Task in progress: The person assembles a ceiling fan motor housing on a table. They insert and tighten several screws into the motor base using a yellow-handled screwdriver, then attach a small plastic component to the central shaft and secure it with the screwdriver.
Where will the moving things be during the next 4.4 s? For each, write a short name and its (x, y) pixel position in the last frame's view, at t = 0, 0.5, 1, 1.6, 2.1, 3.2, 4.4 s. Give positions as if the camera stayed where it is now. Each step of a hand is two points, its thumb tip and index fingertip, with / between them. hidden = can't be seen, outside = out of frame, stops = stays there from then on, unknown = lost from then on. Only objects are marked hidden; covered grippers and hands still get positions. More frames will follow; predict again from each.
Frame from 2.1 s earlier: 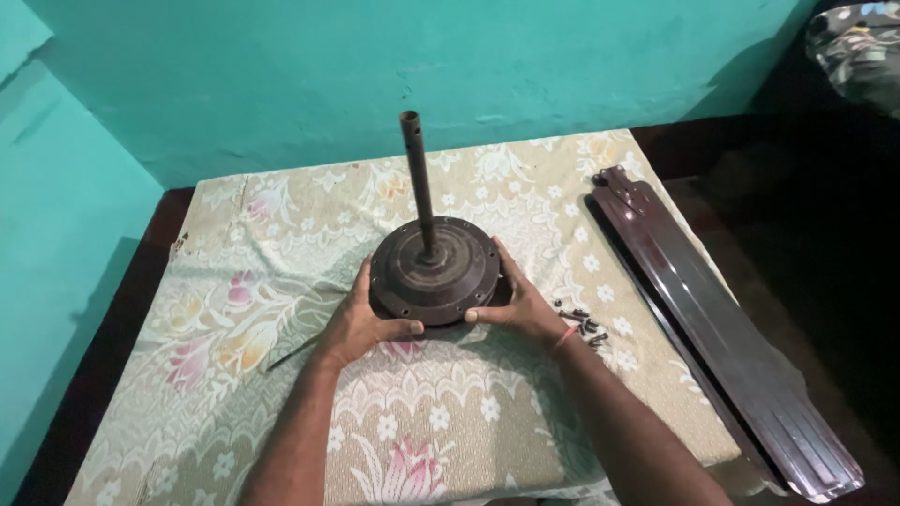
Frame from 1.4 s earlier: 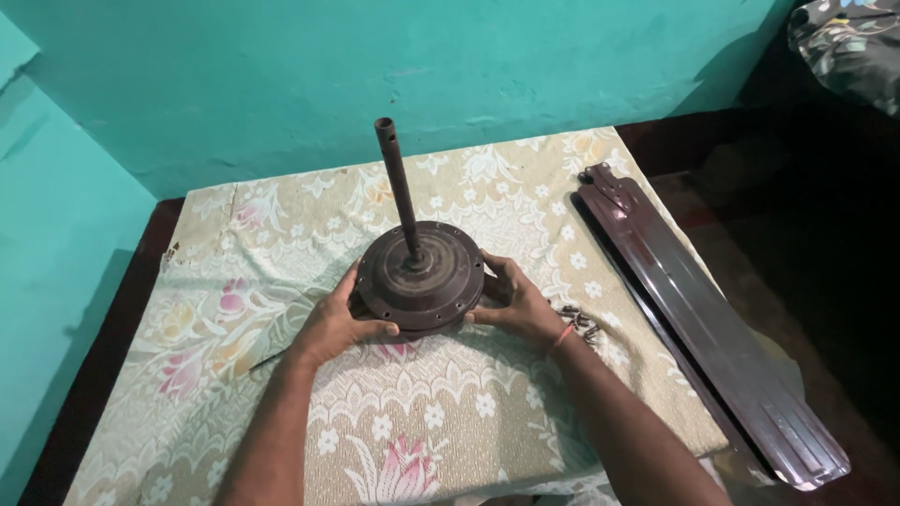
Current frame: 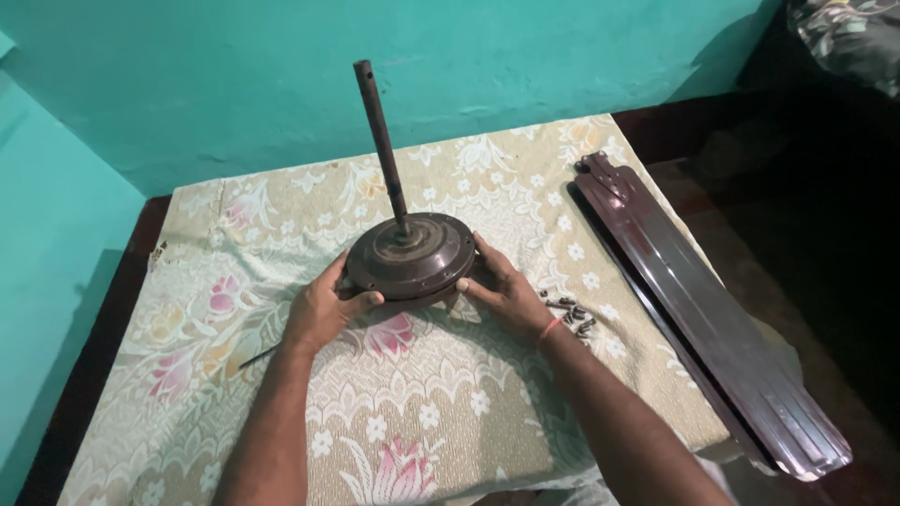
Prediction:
yellow-handled screwdriver: (271, 351) (271, 351) (271, 351) (271, 351) (271, 351) (271, 351) (331, 301)
left hand: (381, 302)/(357, 247) (388, 295)/(361, 249) (385, 280)/(357, 247) (385, 306)/(363, 253) (389, 315)/(349, 247) (395, 324)/(351, 243) (330, 310)/(333, 273)
right hand: (459, 286)/(472, 233) (454, 288)/(477, 225) (450, 278)/(476, 221) (451, 292)/(473, 227) stops

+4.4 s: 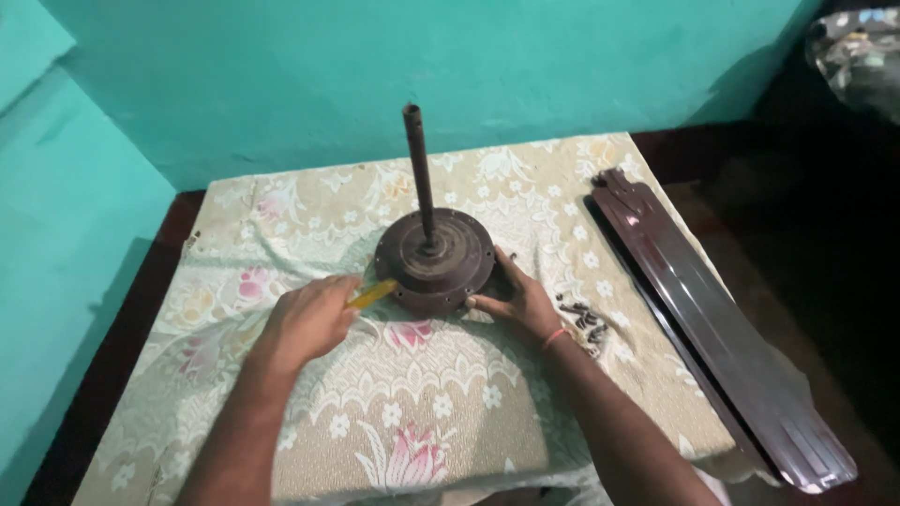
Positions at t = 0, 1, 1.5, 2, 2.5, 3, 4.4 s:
yellow-handled screwdriver: (360, 299) (500, 195) (493, 205) (503, 207) (488, 208) (488, 204) (495, 185)
left hand: (354, 309)/(360, 273) (502, 205)/(496, 150) (492, 213)/(478, 159) (507, 217)/(501, 167) (492, 217)/(478, 160) (493, 213)/(481, 153) (501, 190)/(486, 135)
right hand: (470, 305)/(494, 247) (471, 304)/(492, 244) (468, 303)/(493, 242) (471, 303)/(495, 241) (468, 312)/(495, 243) (456, 323)/(495, 237) (458, 317)/(489, 238)

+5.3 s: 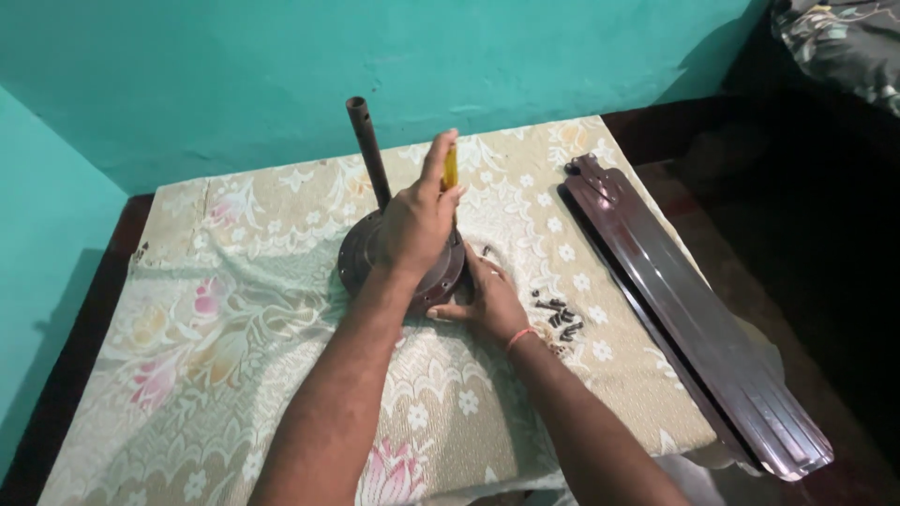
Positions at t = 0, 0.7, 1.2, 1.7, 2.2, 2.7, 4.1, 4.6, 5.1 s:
yellow-handled screwdriver: (451, 187) (446, 199) (446, 198) (445, 206) (444, 200) (442, 206) (447, 203) (439, 192) (446, 194)
left hand: (461, 190)/(442, 130) (457, 201)/(430, 146) (455, 201)/(432, 142) (455, 208)/(433, 158) (458, 199)/(437, 147) (454, 207)/(430, 156) (463, 204)/(437, 151) (454, 195)/(427, 142) (458, 195)/(433, 142)
right hand: (425, 318)/(453, 232) (429, 323)/(459, 238) (432, 320)/(471, 242) (425, 318)/(461, 236) (426, 322)/(459, 239) (445, 288)/(447, 263) (450, 268)/(448, 275) (450, 262)/(446, 271) (452, 259)/(453, 279)

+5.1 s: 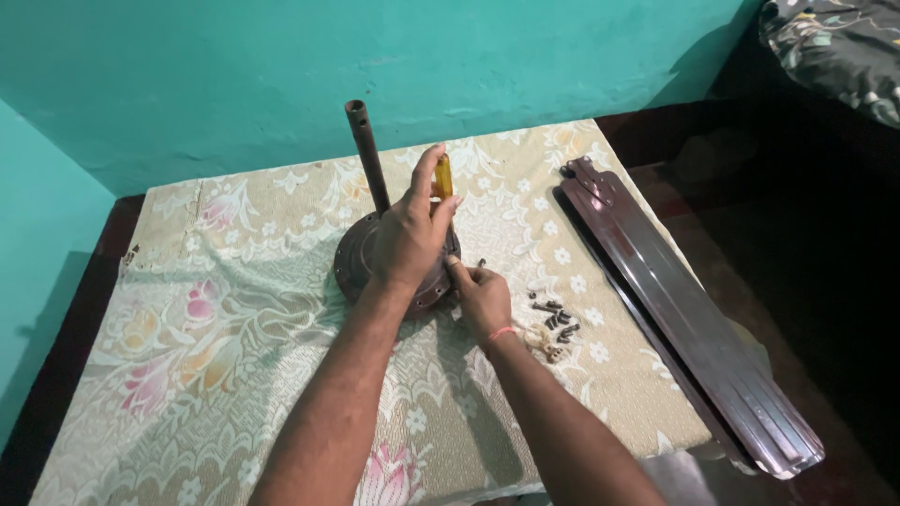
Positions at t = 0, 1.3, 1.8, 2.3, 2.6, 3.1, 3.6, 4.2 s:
yellow-handled screwdriver: (446, 195) (440, 184) (447, 187) (453, 194) (464, 211) (448, 188) (451, 202) (422, 200)
left hand: (458, 196)/(434, 144) (451, 186)/(427, 132) (460, 189)/(440, 135) (466, 199)/(447, 147) (479, 216)/(470, 170) (464, 192)/(444, 137) (464, 206)/(446, 153) (437, 204)/(402, 153)
right hand: (450, 261)/(451, 280) (447, 268)/(444, 268) (446, 267)/(447, 269) (448, 266)/(447, 267) (452, 265)/(447, 270) (446, 270)/(471, 246) (447, 270)/(460, 245) (505, 254)/(502, 244)

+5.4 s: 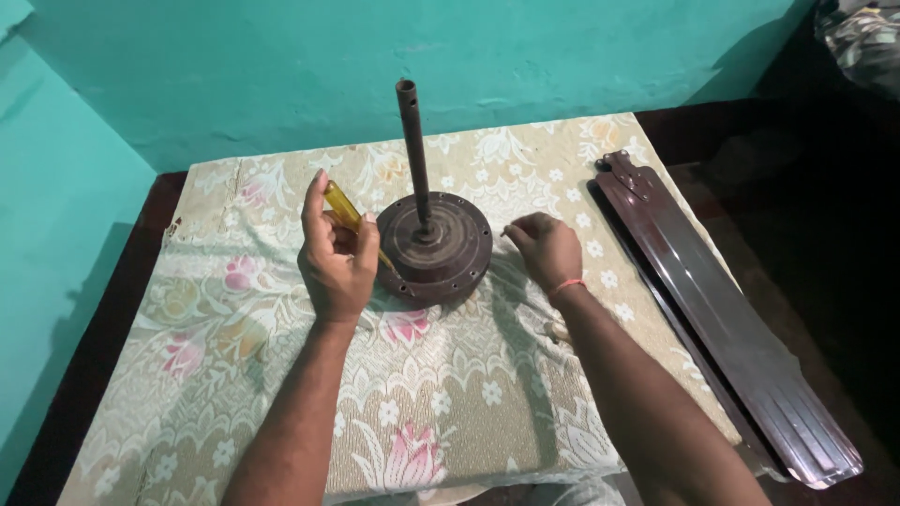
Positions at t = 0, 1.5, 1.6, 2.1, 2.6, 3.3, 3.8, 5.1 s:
yellow-handled screwdriver: (356, 225) (426, 204) (438, 189) (469, 175) (476, 173) (491, 169) (491, 165) (489, 161)
small dark screw: (503, 233) (490, 227) (491, 228) (486, 227) (488, 229) stops
left hand: (366, 220)/(316, 173) (446, 207)/(400, 162) (460, 192)/(416, 145) (483, 181)/(453, 130) (488, 180)/(461, 128) (502, 178)/(485, 120) (498, 171)/(484, 110) (499, 159)/(485, 103)
right hand: (507, 230)/(511, 229) (493, 234)/(491, 222) (494, 235)/(489, 221) (489, 234)/(487, 226) (489, 236)/(488, 227) (491, 236)/(488, 224) stops

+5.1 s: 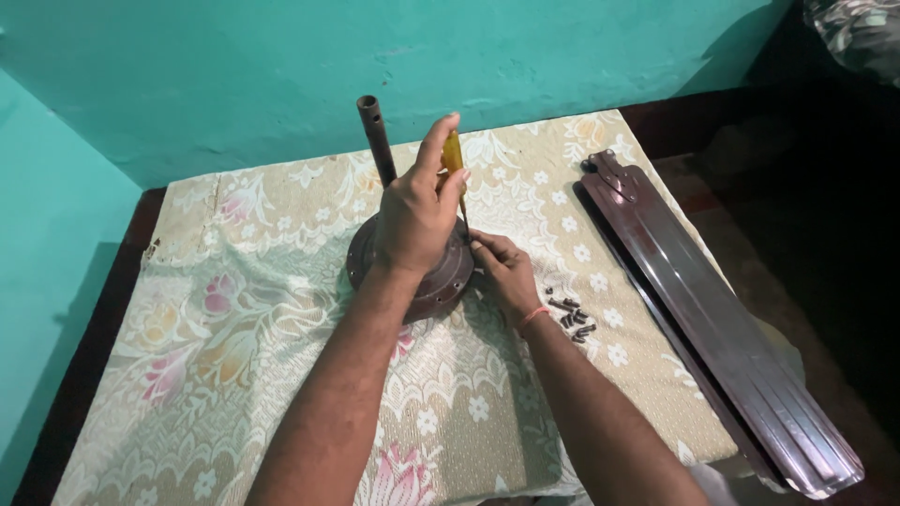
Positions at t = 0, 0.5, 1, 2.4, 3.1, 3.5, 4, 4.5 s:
left hand: (468, 170)/(449, 112) (479, 168)/(461, 111) (487, 175)/(479, 119) (487, 176)/(475, 118) (478, 174)/(469, 119) (475, 166)/(461, 113) (481, 171)/(467, 114) (479, 161)/(471, 111)

